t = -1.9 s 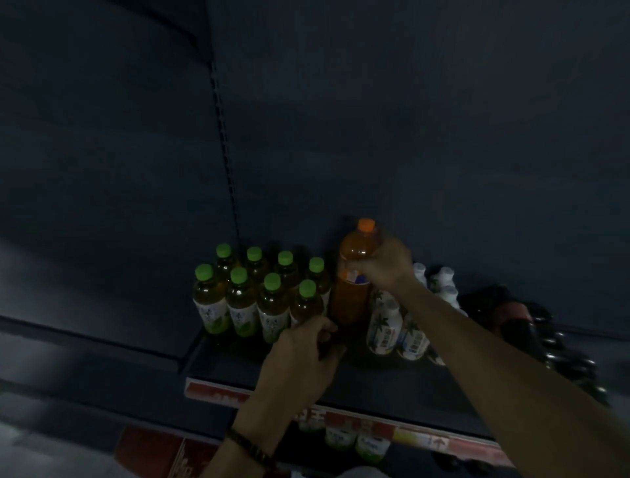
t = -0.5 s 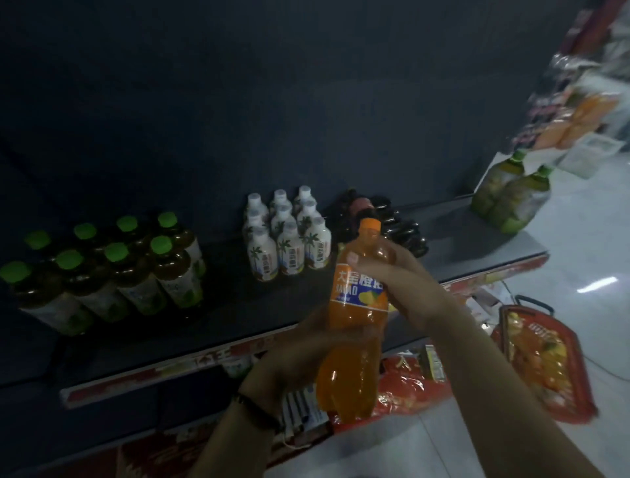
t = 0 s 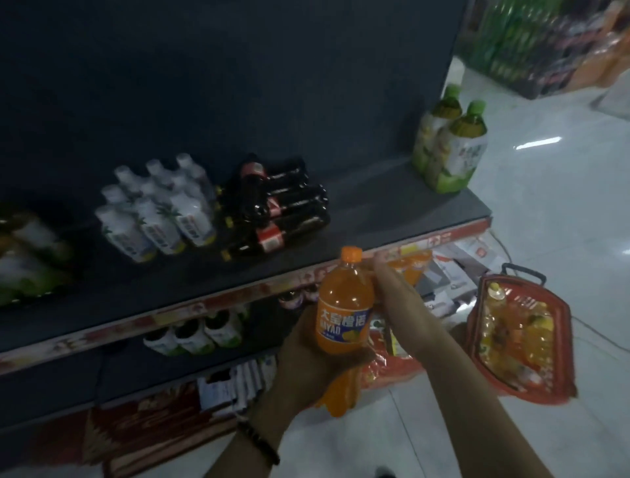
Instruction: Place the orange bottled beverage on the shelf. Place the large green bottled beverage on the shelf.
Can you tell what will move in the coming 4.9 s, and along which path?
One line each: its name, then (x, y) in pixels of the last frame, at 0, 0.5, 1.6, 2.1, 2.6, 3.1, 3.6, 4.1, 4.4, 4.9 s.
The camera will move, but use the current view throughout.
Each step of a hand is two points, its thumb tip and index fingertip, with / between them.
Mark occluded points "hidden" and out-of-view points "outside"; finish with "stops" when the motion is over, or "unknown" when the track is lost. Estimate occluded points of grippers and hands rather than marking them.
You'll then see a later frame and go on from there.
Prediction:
orange soda bottle: (344, 330) (357, 304) (344, 271) (352, 281) stops
large green tea bottle: (224, 328) (224, 328) (224, 328) (224, 328) (220, 324) (230, 328) (252, 374) (308, 313) (357, 209) (385, 124)
left hand: (376, 358)/(341, 303) (377, 325)/(359, 310) (364, 291)/(346, 275) unknown
right hand: (370, 255)/(349, 264) (394, 290)/(393, 287) (405, 279)/(424, 260) unknown

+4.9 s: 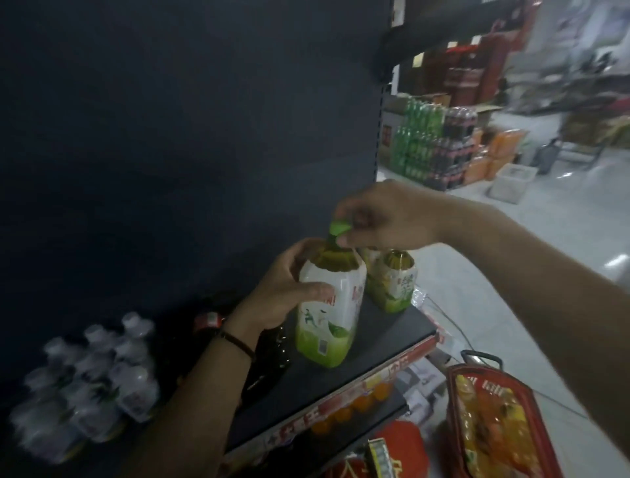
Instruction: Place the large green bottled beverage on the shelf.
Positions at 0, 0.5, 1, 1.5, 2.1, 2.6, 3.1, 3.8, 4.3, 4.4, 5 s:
large green tea bottle: (331, 301) (351, 256) (348, 266) (349, 270) (345, 262) stops
left hand: (334, 294)/(328, 253) (356, 278)/(338, 243) (363, 284)/(341, 254) (358, 289)/(351, 258) (353, 319)/(342, 312) outside outside outside outside outside outside
right hand: (337, 239)/(339, 231) (335, 220)/(347, 213) (344, 240)/(355, 236) (346, 241)/(357, 241) (347, 263)/(344, 266) outside outside outside outside outside outside

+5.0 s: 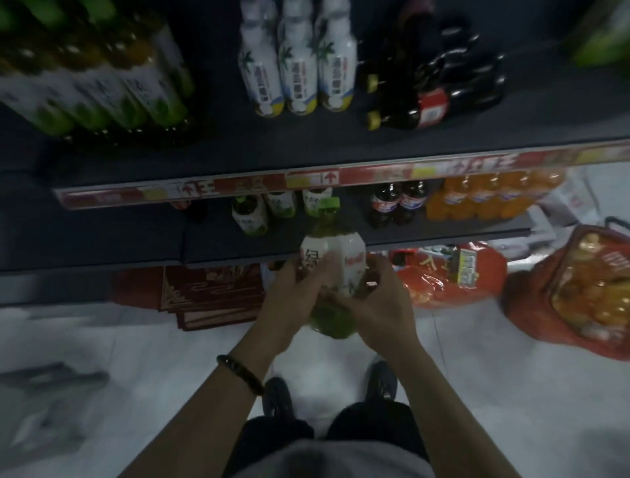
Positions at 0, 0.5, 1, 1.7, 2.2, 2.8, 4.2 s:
large green tea bottle: (333, 271) (472, 177) outside outside outside outside outside
left hand: (339, 253)/(333, 253) (490, 154)/(462, 136) outside/(620, 9) outside outside outside outside
right hand: (321, 292)/(352, 263) (569, 106)/(573, 92) outside outside outside outside outside

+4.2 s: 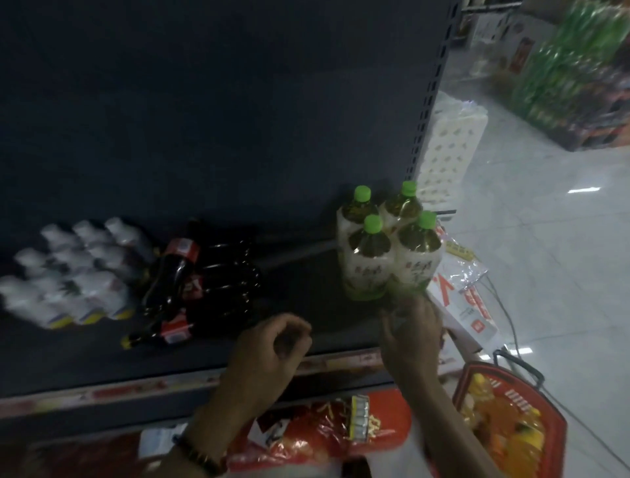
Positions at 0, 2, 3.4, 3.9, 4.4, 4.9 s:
large green tea bottle: hidden (88, 399) outside (68, 341) (255, 230) (307, 236)
left hand: (309, 340)/(311, 331) (91, 415)/(88, 385) outside (85, 341)/(122, 290) (267, 261)/(262, 211) (310, 255)/(305, 219)
right hand: (381, 317)/(393, 304) (93, 424)/(102, 405) outside (36, 253)/(52, 238) (237, 188)/(253, 174) (294, 207)/(311, 198)

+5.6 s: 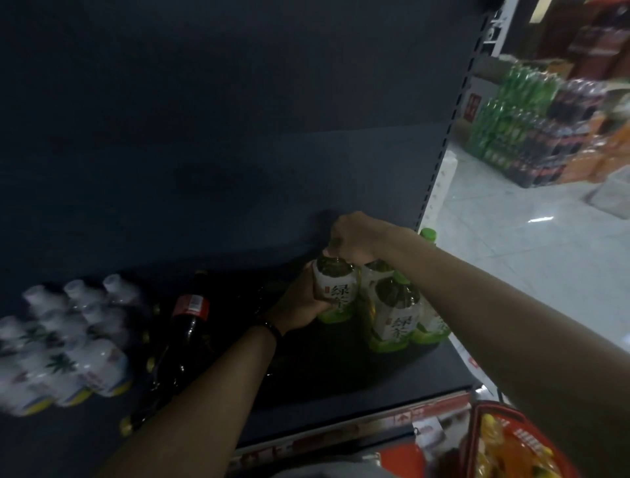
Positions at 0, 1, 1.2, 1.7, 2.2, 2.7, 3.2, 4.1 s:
large green tea bottle: (335, 286) (328, 272) stops
large green tea bottle: (148, 446) (148, 446) (148, 446) (148, 446) (148, 446) (149, 451) outside outside
left hand: (331, 308)/(325, 265) outside outside outside outside outside outside outside
right hand: (327, 248)/(342, 252) outside outside outside outside/(176, 439) (134, 472)/(169, 429) outside outside

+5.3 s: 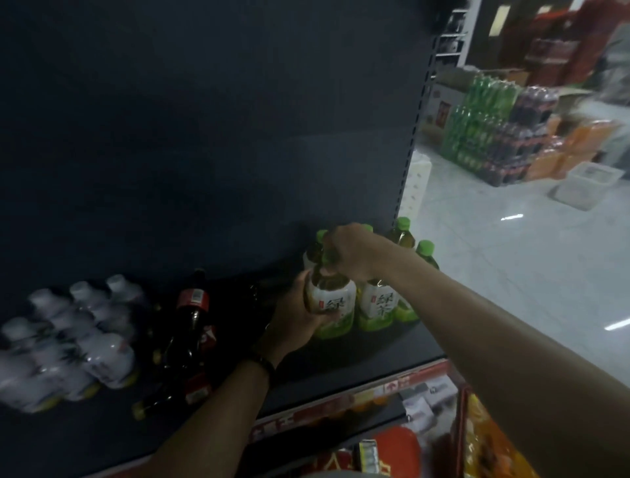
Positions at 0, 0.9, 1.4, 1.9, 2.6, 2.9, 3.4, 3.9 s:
large green tea bottle: (96, 467) (96, 467) (96, 467) (96, 467) (96, 467) (96, 467) (105, 451) outside
left hand: (340, 316)/(319, 272) (343, 320)/(325, 278) (276, 425)/(266, 430) outside outside outside outside outside
right hand: (323, 266)/(332, 258) (329, 276)/(340, 258) (273, 367)/(279, 358) outside outside outside/(133, 473) (105, 465)/(133, 420) outside

